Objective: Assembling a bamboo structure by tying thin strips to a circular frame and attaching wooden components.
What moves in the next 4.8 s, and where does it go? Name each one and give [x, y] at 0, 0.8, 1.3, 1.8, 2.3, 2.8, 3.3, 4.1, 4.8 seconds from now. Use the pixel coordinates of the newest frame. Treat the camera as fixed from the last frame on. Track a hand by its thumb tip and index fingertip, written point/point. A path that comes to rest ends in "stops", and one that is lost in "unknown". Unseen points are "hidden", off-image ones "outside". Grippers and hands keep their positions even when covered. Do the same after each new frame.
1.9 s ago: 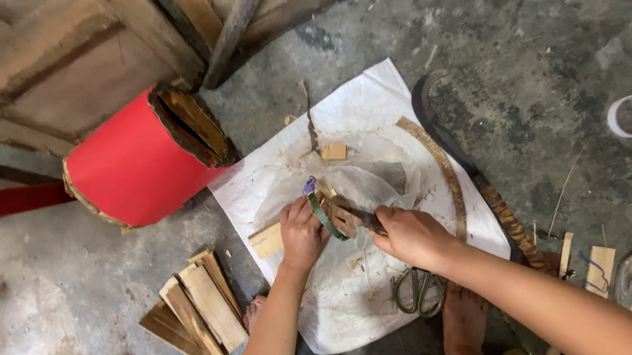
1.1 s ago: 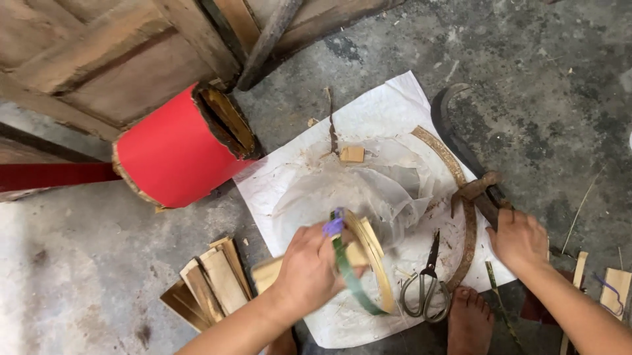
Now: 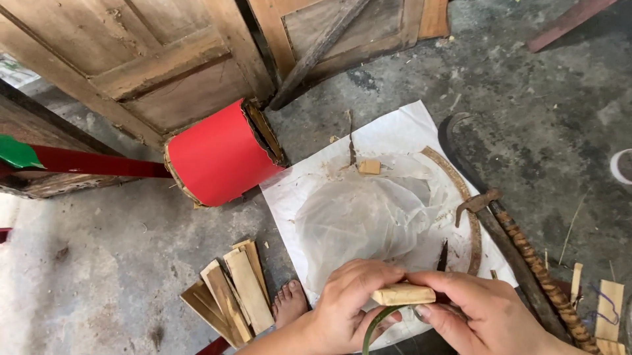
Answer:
bamboo ring with purple tie and attached slat: [395, 304] [387, 310] [371, 282] [371, 281] [369, 282] [340, 245] [345, 231] [368, 230] [362, 232]
left hand: [400, 319]/[399, 274] [385, 300]/[388, 290] [371, 251]/[377, 247] [368, 252]/[369, 234] [362, 249]/[366, 233] [338, 213]/[334, 202] [337, 211]/[331, 199] [265, 240]/[257, 229] [251, 280]/[229, 276]
right hand: [425, 308]/[410, 272] [413, 315]/[401, 293] [411, 270]/[400, 245] [410, 265]/[399, 245] [405, 266]/[397, 247] [398, 251]/[392, 220] [394, 241]/[391, 230] [362, 271]/[378, 234] [357, 277]/[368, 242]

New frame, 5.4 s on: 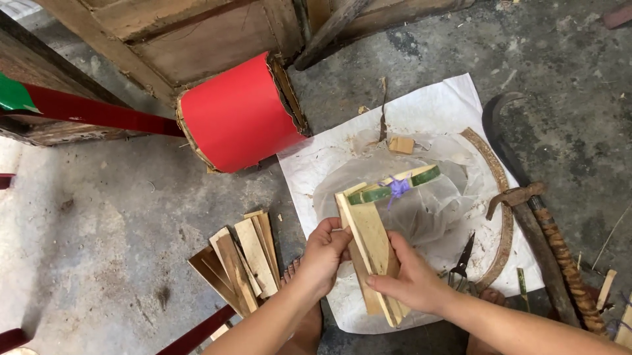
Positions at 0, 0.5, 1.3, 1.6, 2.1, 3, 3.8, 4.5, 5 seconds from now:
flat wooden slat: [359, 261] [384, 235] [403, 222] [403, 221] [401, 220] [406, 213] [405, 215] [405, 218] [401, 221]
left hand: [351, 228]/[348, 228] [362, 213]/[350, 193] [371, 203]/[365, 198] [367, 197]/[360, 191] [370, 194]/[363, 182] [369, 192]/[368, 181] [367, 194]/[367, 183] [370, 195]/[362, 175] [376, 200]/[365, 177]
right hand: [366, 278]/[370, 236] [368, 283]/[377, 239] [405, 233]/[407, 216] [406, 232]/[408, 216] [406, 232]/[405, 215] [400, 190]/[399, 175] stops

